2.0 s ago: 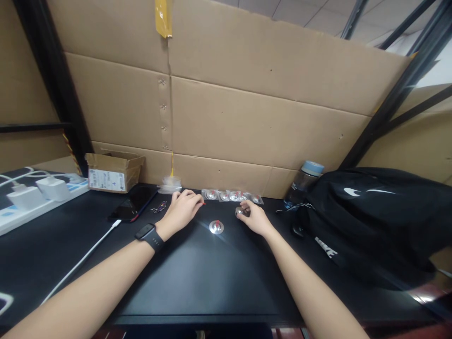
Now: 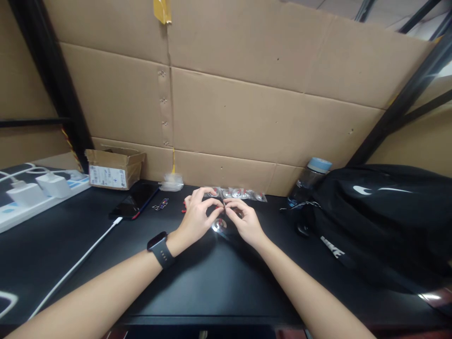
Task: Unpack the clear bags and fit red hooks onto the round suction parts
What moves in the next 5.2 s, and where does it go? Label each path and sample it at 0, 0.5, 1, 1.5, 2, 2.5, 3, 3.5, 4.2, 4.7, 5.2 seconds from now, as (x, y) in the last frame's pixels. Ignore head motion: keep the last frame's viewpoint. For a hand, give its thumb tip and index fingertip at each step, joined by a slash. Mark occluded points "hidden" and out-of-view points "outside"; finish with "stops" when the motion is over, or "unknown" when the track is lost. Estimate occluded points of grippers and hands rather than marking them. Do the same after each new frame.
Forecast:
round silver disc with red stem: (219, 225) (219, 225) (217, 226) (223, 224) (223, 226) (223, 225) (225, 223) (225, 215) (225, 214) (225, 215) (231, 218)
round silver disc: (224, 207) (220, 216) (209, 215) (208, 218) (208, 218) (208, 218) (208, 218) (219, 209) (221, 213) (221, 214) (228, 217)
small red hook: (221, 207) (222, 214) (209, 212) (207, 214) (207, 214) (208, 214) (209, 214) (216, 208) hidden hidden hidden
small clear plastic bag: hidden hidden hidden hidden (174, 185) (221, 205) (222, 205) (222, 205) hidden hidden (220, 204)
left hand: (221, 207)/(222, 209) (223, 218)/(224, 216) (209, 211)/(208, 214) (190, 201)/(184, 200) (170, 190)/(172, 184) (209, 208)/(220, 203) (209, 213)/(207, 218) (217, 209)/(216, 212) (220, 211)/(218, 213) (220, 213)/(219, 215) (214, 219)/(218, 210)
right hand: (228, 210)/(225, 210) (227, 211)/(226, 214) (221, 224)/(218, 224) (228, 223)/(227, 223) (228, 224)/(227, 224) (226, 225)/(225, 223) (229, 221)/(228, 224) (229, 213)/(228, 216) (227, 214)/(227, 205) (222, 225)/(222, 206) (229, 226)/(224, 211)

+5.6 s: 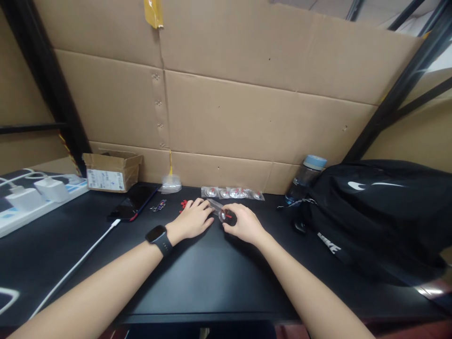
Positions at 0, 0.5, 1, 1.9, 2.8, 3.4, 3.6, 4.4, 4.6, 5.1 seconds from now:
round silver disc with red stem: (229, 217) (233, 217) (232, 221) (222, 220) (216, 220) (218, 215) (218, 217) (218, 220) (216, 219) (219, 207)
round silver disc: (226, 216) (231, 217) (230, 223) (220, 221) (216, 222) (218, 216) (218, 218) (218, 221) (216, 220) (219, 208)
small clear plastic bag: (216, 205) (218, 210) (216, 209) (218, 210) (215, 222) (217, 216) (218, 218) (217, 220) (215, 219) (217, 207)
left hand: (214, 219)/(216, 213) (208, 230)/(218, 226) (212, 229)/(219, 226) (213, 237)/(221, 232) (204, 217)/(213, 213) (211, 214)/(205, 220) (212, 216)/(213, 213) (210, 216)/(214, 200) (211, 216)/(213, 204) (197, 203)/(201, 196)
right hand: (226, 224)/(222, 212) (227, 222)/(227, 214) (228, 229)/(232, 221) (225, 224)/(225, 221) (228, 218)/(226, 213) (227, 214)/(230, 219) (229, 217)/(223, 212) (226, 217)/(229, 217) (221, 223)/(219, 217) (224, 211)/(220, 207)

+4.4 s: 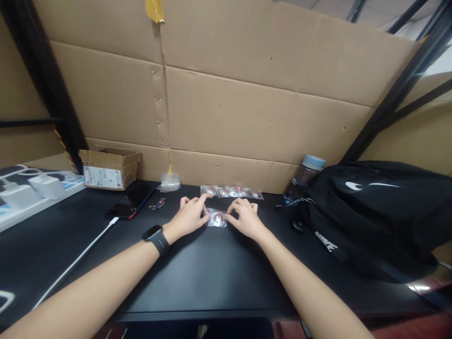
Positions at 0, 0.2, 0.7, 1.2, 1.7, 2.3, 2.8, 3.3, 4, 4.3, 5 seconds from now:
round silver disc with red stem: (217, 218) (215, 217) (218, 206) hidden hidden hidden hidden hidden hidden hidden hidden
round silver disc: (217, 219) (215, 218) (218, 207) hidden hidden hidden hidden hidden hidden hidden hidden
small clear plastic bag: (216, 218) (214, 217) (216, 206) (219, 191) (219, 193) (219, 193) hidden hidden hidden hidden hidden
round silver disc: hidden hidden hidden hidden (242, 209) (235, 208) (218, 209) (217, 209) (218, 207) (215, 211) (210, 216)
small red hook: hidden hidden hidden hidden (189, 207) (209, 210) (210, 208) (213, 209) (213, 206) (212, 210) (208, 214)
left hand: (209, 215)/(213, 198) (210, 215)/(212, 203) (196, 202)/(200, 194) (179, 198)/(186, 196) (186, 212)/(186, 214) (208, 211)/(208, 211) (213, 209)/(210, 205) (213, 208)/(210, 202) (213, 206)/(210, 202) (210, 211)/(208, 204) (209, 217)/(207, 209)
right hand: (225, 216)/(228, 216) (220, 221)/(219, 216) (223, 210)/(219, 206) (225, 197)/(218, 191) (239, 215)/(236, 209) (233, 214)/(229, 201) (217, 220)/(215, 204) (216, 219)/(217, 204) (216, 215)/(222, 201) (215, 215)/(218, 203) (211, 229)/(211, 208)

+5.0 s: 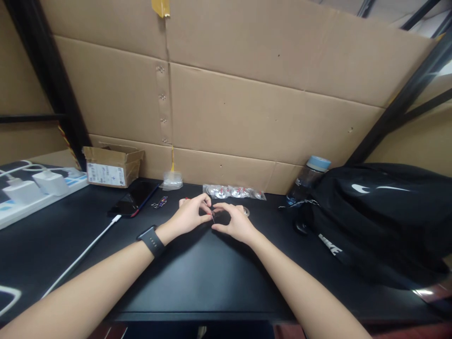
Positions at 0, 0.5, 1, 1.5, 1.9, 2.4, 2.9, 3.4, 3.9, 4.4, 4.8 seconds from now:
round silver disc: (213, 216) (220, 215) (230, 214) (223, 212) (222, 210) (221, 210) (220, 208) (222, 220) (219, 222) stops
small red hook: (211, 214) (209, 217) (207, 221) (216, 209) (219, 211) (218, 212) (217, 208) (221, 217) (220, 221) stops
left hand: (212, 217)/(210, 208) (212, 223)/(207, 220) (207, 219)/(209, 224) (217, 211)/(219, 212) (220, 210)/(220, 212) (219, 211)/(218, 212) (217, 209)/(218, 210) (223, 221)/(222, 220) (191, 199)/(196, 199) (191, 202)/(190, 201) (191, 200)/(190, 203)
right hand: (214, 229)/(214, 207) (218, 226)/(217, 208) (226, 225)/(224, 208) (219, 226)/(222, 205) (217, 224)/(220, 203) (216, 223)/(219, 204) (224, 211)/(222, 211) (224, 214)/(225, 217) (238, 215)/(235, 206) (243, 215)/(239, 210) (239, 213)/(238, 206)

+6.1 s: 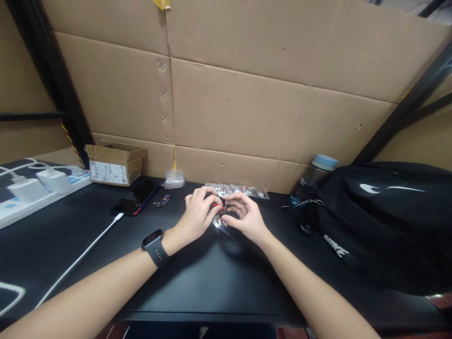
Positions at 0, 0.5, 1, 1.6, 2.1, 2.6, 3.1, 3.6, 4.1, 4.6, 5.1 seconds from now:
round silver disc: (220, 221) (220, 221) (220, 221) (220, 221) (220, 221) (220, 221) (227, 205) (224, 207) (223, 213) (232, 211) (239, 208)
small red hook: hidden hidden hidden hidden hidden (222, 219) (231, 203) (227, 205) (227, 215) (235, 211) (241, 208)
round silver disc: (225, 205) (225, 206) (223, 204) (222, 208) (217, 215) (214, 207) (219, 205) (220, 207) (220, 213) (228, 211) (235, 208)
small red hook: (222, 207) (222, 206) (218, 205) (216, 211) (219, 212) (211, 206) (216, 206) (216, 207) (217, 210) (221, 212) hidden
left hand: (220, 205)/(220, 206) (220, 207)/(221, 208) (219, 205)/(219, 205) (222, 211)/(225, 201) (220, 214)/(220, 213) (212, 205)/(212, 206) (220, 207)/(218, 209) (221, 208)/(219, 210) (220, 209)/(220, 211) (195, 193)/(198, 189) (174, 190)/(178, 184)
right hand: (224, 220)/(228, 200) (221, 219)/(228, 203) (223, 210)/(222, 210) (224, 211)/(224, 217) (227, 210)/(225, 211) (223, 221)/(220, 221) (231, 203)/(230, 203) (225, 208)/(225, 207) (221, 225)/(219, 205) (228, 222)/(223, 201) (233, 217)/(231, 202)

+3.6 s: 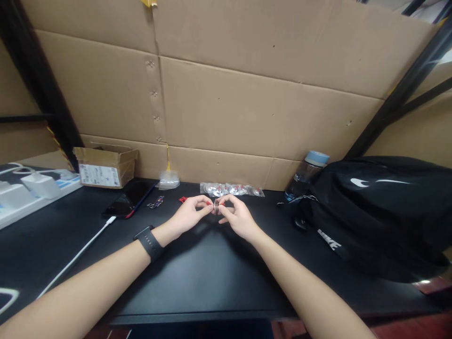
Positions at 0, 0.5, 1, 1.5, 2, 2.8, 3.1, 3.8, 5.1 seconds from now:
round silver disc: (218, 206) (217, 212) (226, 210) (234, 207) (238, 202) (238, 220) (233, 219) (224, 218) (221, 217)
small red hook: (222, 203) (222, 213) (229, 210) (236, 206) (240, 202) (235, 217) (232, 216) (226, 214) hidden
round silver disc: (215, 206) (215, 212) (223, 210) (230, 206) (234, 202) (236, 221) (232, 221) (222, 220) (220, 219)
small clear plastic bag: hidden hidden hidden (168, 182) (219, 204) (221, 213) (220, 212) (219, 211) (221, 221)
left hand: (216, 207)/(214, 210) (215, 208)/(215, 210) (190, 193)/(192, 189) (168, 191)/(172, 185) (214, 215)/(216, 214) (216, 244)/(227, 229) (213, 252)/(227, 230) (213, 253)/(227, 232) (210, 230)/(215, 233)
right hand: (219, 207)/(219, 206) (215, 224)/(214, 204) (223, 220)/(217, 200) (228, 216)/(225, 201) (234, 211)/(231, 196) (231, 237)/(234, 224) (229, 231)/(234, 221) (227, 224)/(227, 219) (224, 217)/(223, 211)

